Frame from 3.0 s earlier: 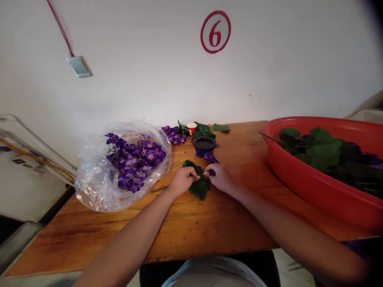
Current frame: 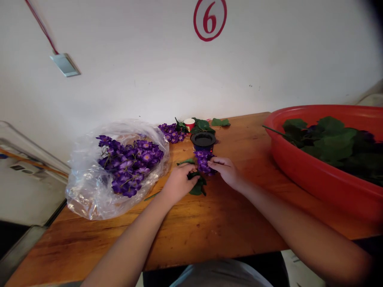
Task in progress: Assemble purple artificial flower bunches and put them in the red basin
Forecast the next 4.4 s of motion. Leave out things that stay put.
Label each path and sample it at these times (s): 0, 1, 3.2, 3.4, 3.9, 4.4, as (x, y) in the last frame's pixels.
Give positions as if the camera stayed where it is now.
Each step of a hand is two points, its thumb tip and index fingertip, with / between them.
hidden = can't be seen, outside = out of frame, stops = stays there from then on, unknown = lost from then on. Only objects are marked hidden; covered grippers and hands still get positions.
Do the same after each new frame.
leafy artificial flower bunch: (196, 177) (193, 179) (191, 187) (191, 188) (192, 182) (192, 183)
purple flower sprig: hidden hidden (190, 175) (192, 172) (207, 133) (209, 135)
left hand: (197, 177)/(200, 172) (197, 170)/(193, 175) (194, 177)/(196, 179) stops
right hand: (207, 162)/(210, 171) (209, 159)/(208, 159) (196, 174)/(188, 172) (200, 168)/(192, 170) (209, 131)/(207, 132) (210, 130)/(208, 130)

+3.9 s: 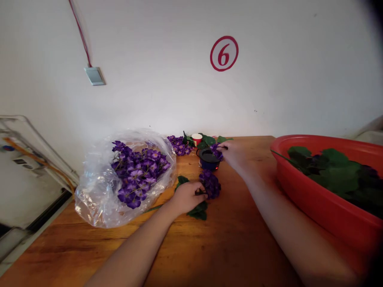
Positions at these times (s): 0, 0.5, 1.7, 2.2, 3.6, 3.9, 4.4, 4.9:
purple flower sprig: (217, 150) (218, 152) (228, 174) (228, 175) (227, 189) (228, 191) (224, 193) (227, 189)
left hand: (206, 197)/(205, 195) (206, 193)/(203, 196) (204, 184)/(198, 192) (204, 184)/(199, 192) (205, 190)/(203, 197) (206, 192)/(204, 198) (205, 191)/(203, 198) (203, 186)/(203, 191)
right hand: (219, 148)/(216, 149) (219, 147)/(217, 147) (225, 169)/(228, 171) (224, 169)/(227, 171) (216, 187)/(219, 187) (217, 189)/(220, 189) (215, 190)/(217, 190) (216, 182)/(217, 182)

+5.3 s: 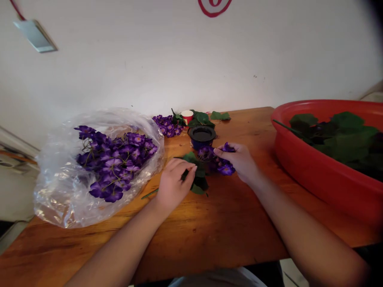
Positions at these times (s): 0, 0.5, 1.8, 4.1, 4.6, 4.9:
leafy artificial flower bunch: (196, 170) (198, 162) (195, 168) (191, 175) (196, 177) (195, 178)
purple flower sprig: hidden hidden hidden (158, 174) (179, 167) (183, 169)
left hand: (195, 170)/(197, 170) (206, 189)/(214, 182) (199, 181)/(196, 185) (186, 167)/(191, 165) (195, 182)/(192, 168) (192, 173)/(186, 177)
right hand: (213, 149)/(217, 151) (215, 148)/(219, 151) (212, 156)/(214, 155) (167, 166)/(164, 160) (193, 167)/(192, 174) (198, 171)/(197, 175)

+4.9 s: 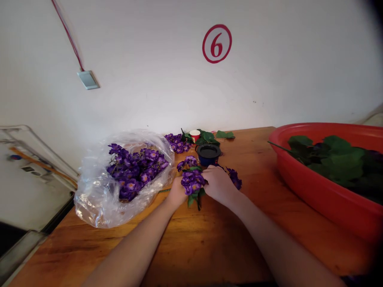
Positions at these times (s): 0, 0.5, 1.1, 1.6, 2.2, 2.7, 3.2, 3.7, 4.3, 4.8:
leafy artificial flower bunch: (203, 190) (202, 189) (202, 186) (205, 180) stops
purple flower sprig: (193, 182) (190, 180) (199, 169) (209, 145) (209, 147) (210, 147) (218, 150) (226, 169) (222, 171) (222, 175)
left hand: (200, 185)/(195, 189) (191, 182)/(194, 185) (200, 182)/(196, 177) (205, 188)/(201, 189) (204, 186)/(201, 189) (204, 186)/(202, 189) (203, 184)/(200, 188) (202, 182)/(199, 185) (203, 182)/(200, 186) (203, 183)/(203, 184)
right hand: (206, 184)/(205, 187) (192, 186)/(184, 177) (202, 164)/(198, 166) (213, 143)/(209, 146) (213, 144)/(210, 146) (213, 145)/(211, 146) (220, 149)/(219, 148) (228, 166)/(227, 165) (225, 167)/(224, 168) (223, 174)/(220, 165)

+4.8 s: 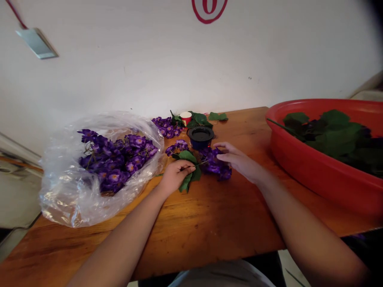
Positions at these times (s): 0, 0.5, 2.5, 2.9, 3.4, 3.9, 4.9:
leafy artificial flower bunch: (197, 167) (197, 168) (176, 141) (182, 150) (183, 149) (184, 146) (185, 141)
left hand: (195, 168)/(195, 170) (195, 171)/(195, 174) (157, 143)/(162, 143) (167, 148)/(169, 150) (169, 149)/(172, 148) (145, 147)/(147, 162) (185, 160)/(183, 153)
right hand: (217, 158)/(213, 149) (209, 166)/(208, 168) (187, 189)/(182, 186) (185, 188)/(180, 190) (189, 183)/(191, 193) unknown

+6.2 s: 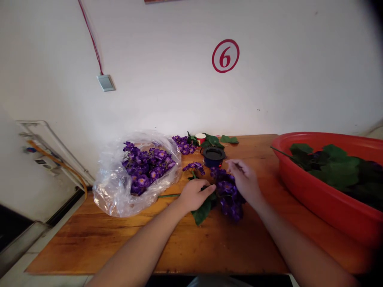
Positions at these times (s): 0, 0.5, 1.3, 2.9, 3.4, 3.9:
purple flower sprig: (193, 168) (193, 168) (203, 171) (198, 182) (200, 186) (202, 186)
left hand: (215, 186)/(212, 194) (202, 189)/(207, 182) (215, 189)/(215, 184) unknown
right hand: (231, 163)/(227, 163) (199, 168)/(196, 169) (219, 176)/(208, 176) (207, 186)/(201, 179) (208, 185)/(199, 181) (210, 183)/(202, 189)

